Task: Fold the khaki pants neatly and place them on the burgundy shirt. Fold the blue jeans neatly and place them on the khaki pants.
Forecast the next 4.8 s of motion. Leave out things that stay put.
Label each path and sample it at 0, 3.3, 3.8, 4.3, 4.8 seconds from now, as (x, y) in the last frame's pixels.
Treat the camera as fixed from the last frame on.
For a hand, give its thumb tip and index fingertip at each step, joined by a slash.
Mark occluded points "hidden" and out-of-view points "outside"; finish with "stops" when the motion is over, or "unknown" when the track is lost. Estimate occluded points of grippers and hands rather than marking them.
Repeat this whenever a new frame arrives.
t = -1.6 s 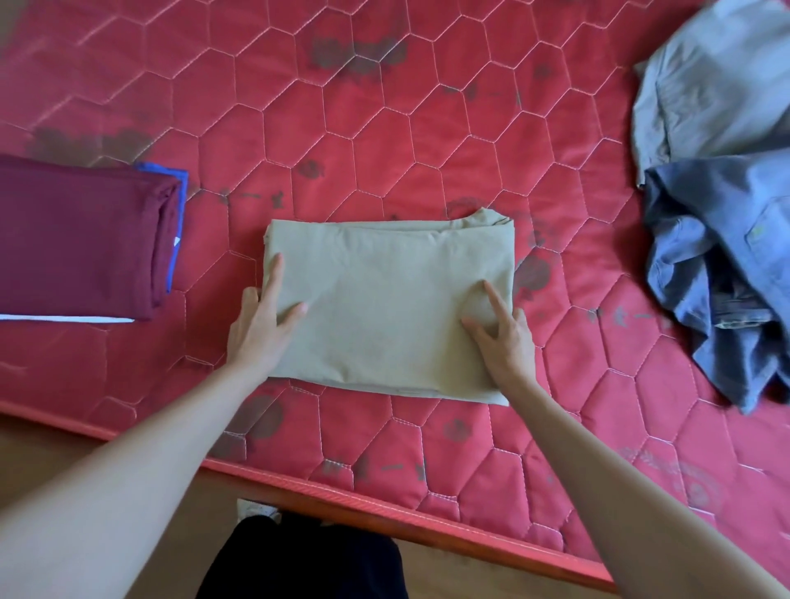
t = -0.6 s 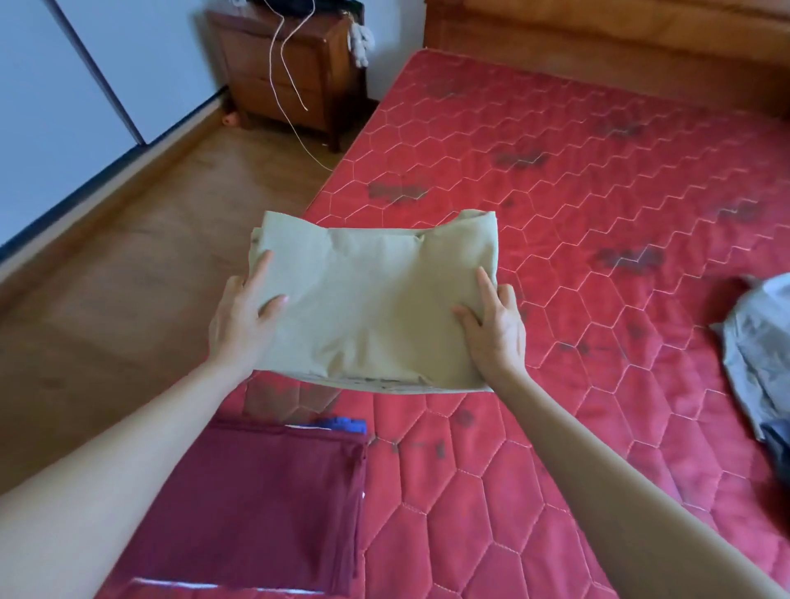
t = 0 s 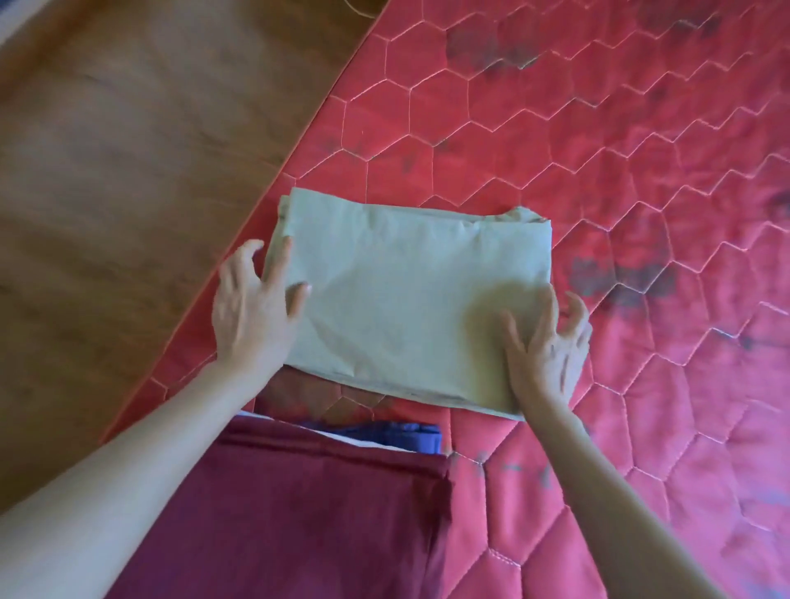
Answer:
right hand: (507, 312)/(544, 286) outside unknown

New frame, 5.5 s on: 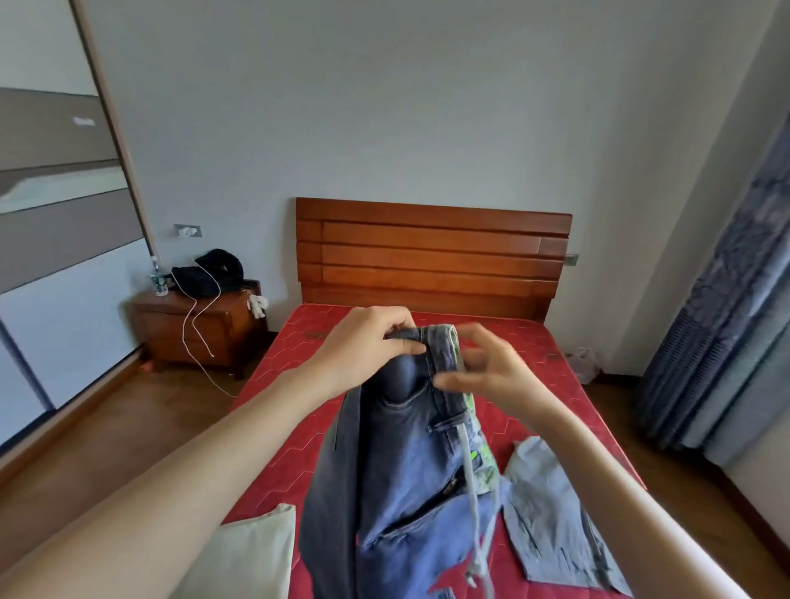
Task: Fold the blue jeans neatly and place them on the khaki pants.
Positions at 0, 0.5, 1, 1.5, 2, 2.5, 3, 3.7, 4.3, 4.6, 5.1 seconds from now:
blue jeans: (395, 475) (374, 469) (398, 431) (415, 416) (413, 401) (436, 432) (398, 454) (383, 461) (389, 492) (390, 539) (426, 507)
left hand: (426, 347)/(412, 346) (366, 287)/(361, 294) (318, 307)/(299, 294) (290, 249)/(286, 249) (259, 242)/(259, 248) (297, 311)/(290, 329) (363, 291)/(375, 292) (353, 338)/(350, 314) (354, 372)/(357, 345) (359, 419)/(378, 392) (355, 391)/(339, 354)
right hand: (433, 386)/(439, 343) (420, 457)/(426, 396) (476, 364)/(497, 367) (525, 393)/(521, 375) (541, 291)/(546, 260) (519, 281)/(539, 283) (378, 320)/(382, 295) (434, 309)/(419, 307) (437, 399)/(430, 355) (465, 418)/(456, 405) (448, 361)/(450, 351)

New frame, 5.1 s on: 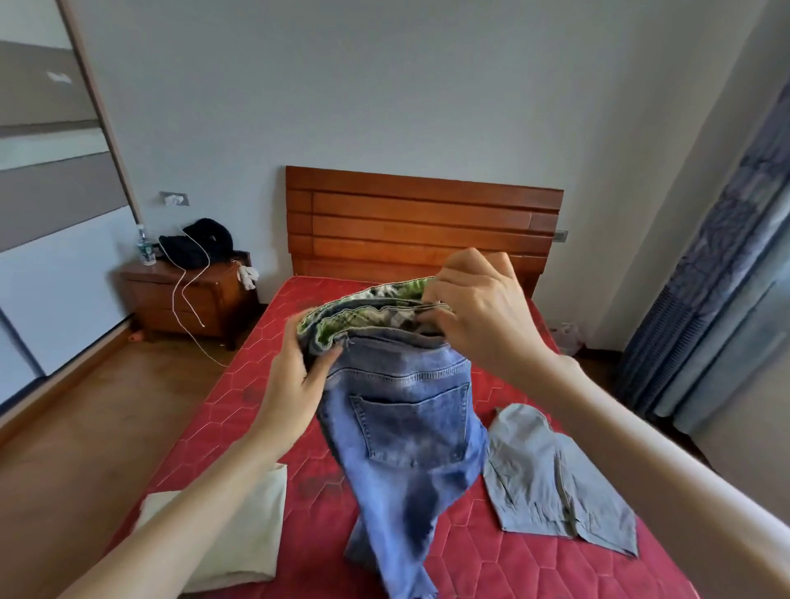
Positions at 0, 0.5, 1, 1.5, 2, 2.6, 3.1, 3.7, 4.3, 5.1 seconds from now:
blue jeans: (405, 445) (412, 448) (415, 412) (458, 180) (454, 505) (434, 498) (417, 486) (414, 467) (412, 495) (412, 495)
left hand: (341, 343)/(326, 308) (353, 304)/(354, 297) (383, 242)/(388, 239) (358, 42)/(378, 27) (425, 433)/(424, 419) (408, 426)/(402, 423) (394, 423)/(389, 420) (394, 404)/(383, 391) (402, 437)/(398, 421) (431, 453)/(431, 435)
right hand: (429, 316)/(431, 307) (448, 291)/(455, 290) (464, 289)/(472, 246) (543, 112)/(528, 82) (475, 440)/(475, 428) (442, 427)/(443, 421) (426, 421)/(435, 414) (427, 398)/(441, 393) (435, 440)/(442, 426) (457, 471)/(453, 466)

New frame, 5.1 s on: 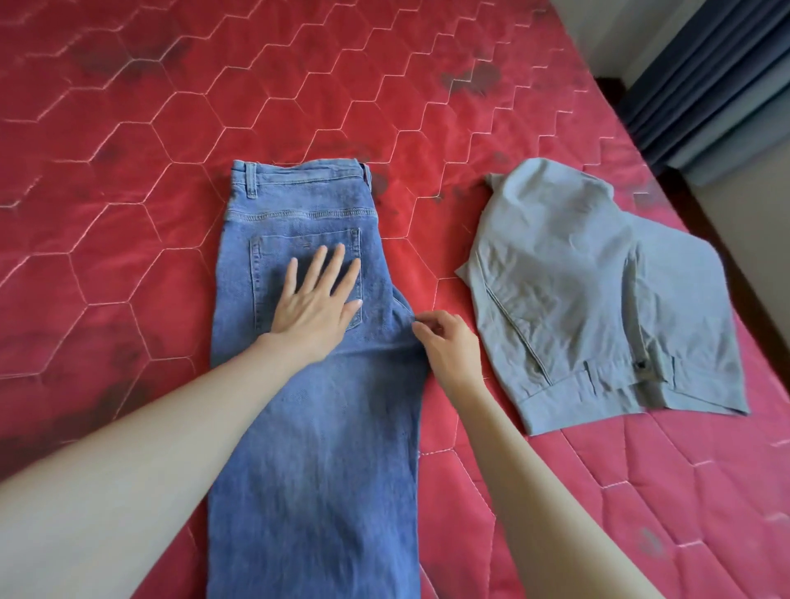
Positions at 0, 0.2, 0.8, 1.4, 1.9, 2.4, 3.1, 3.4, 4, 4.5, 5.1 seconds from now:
left hand: (357, 296)/(352, 254) (374, 286)/(370, 244) (359, 282)/(354, 248) (360, 282)/(355, 250) (361, 280)/(357, 246) (296, 407)/(284, 365) (294, 441)/(303, 397) (293, 441)/(303, 397) (287, 540)/(285, 483) (287, 540)/(288, 479) (272, 582)/(238, 538)
right hand: (423, 327)/(412, 317) (443, 358)/(419, 321) (452, 351)/(439, 339) (392, 297)/(394, 273) (408, 327)/(427, 295) (350, 370)/(360, 330) (397, 460)/(424, 424) (394, 450)/(424, 429) (411, 496)/(424, 467) (402, 505)/(424, 477) outside

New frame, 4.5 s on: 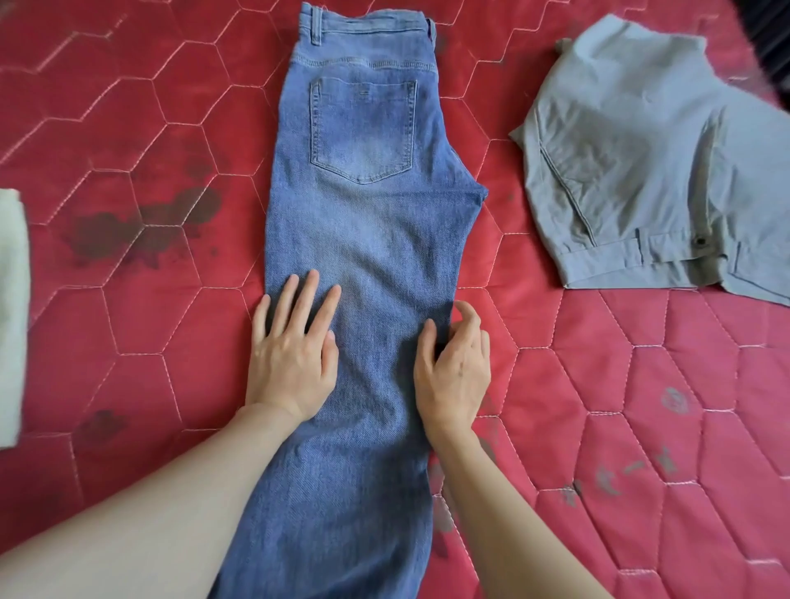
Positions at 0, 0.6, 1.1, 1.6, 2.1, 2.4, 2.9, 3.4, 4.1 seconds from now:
blue jeans: (364, 303) (364, 303) (355, 320) (354, 227) (349, 211) (353, 212) (357, 221) (358, 394) (355, 411)
left hand: (327, 332)/(331, 291) (312, 365)/(287, 324) (261, 446)/(246, 477) (247, 163)/(270, 176) (318, 337)/(269, 296) (329, 332)/(328, 332) (297, 354)/(307, 338) outside outside
right hand: (432, 322)/(455, 304) (399, 416)/(422, 426) (398, 495)/(415, 512) (431, 152)/(423, 153) (415, 304)/(467, 284) (378, 310)/(380, 312) (393, 340)/(397, 334) outside outside

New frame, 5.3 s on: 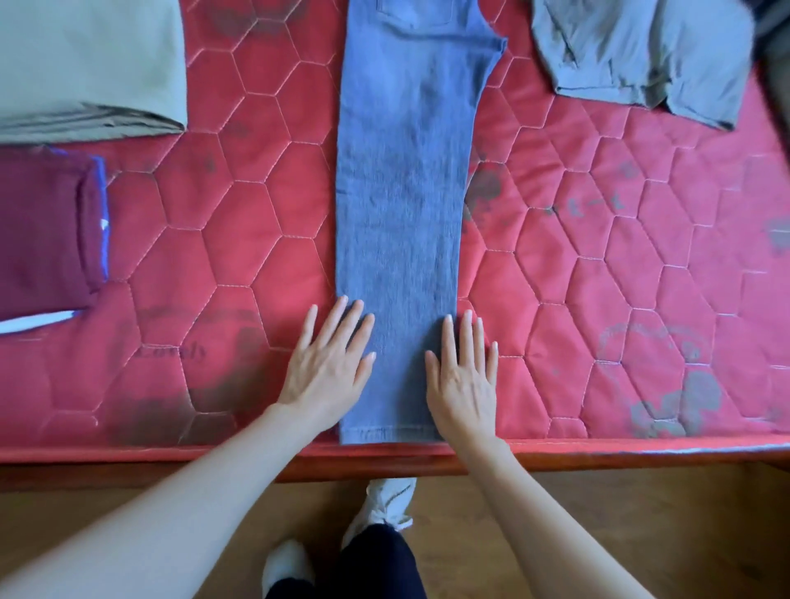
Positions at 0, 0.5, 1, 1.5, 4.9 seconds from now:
left hand: (368, 356)/(361, 323) (376, 231)/(367, 201) (394, 131)/(394, 92) (385, 134)/(377, 116) unknown
right hand: (434, 354)/(454, 319) (417, 228)/(429, 196) (416, 128)/(420, 97) (449, 149)/(468, 126) unknown

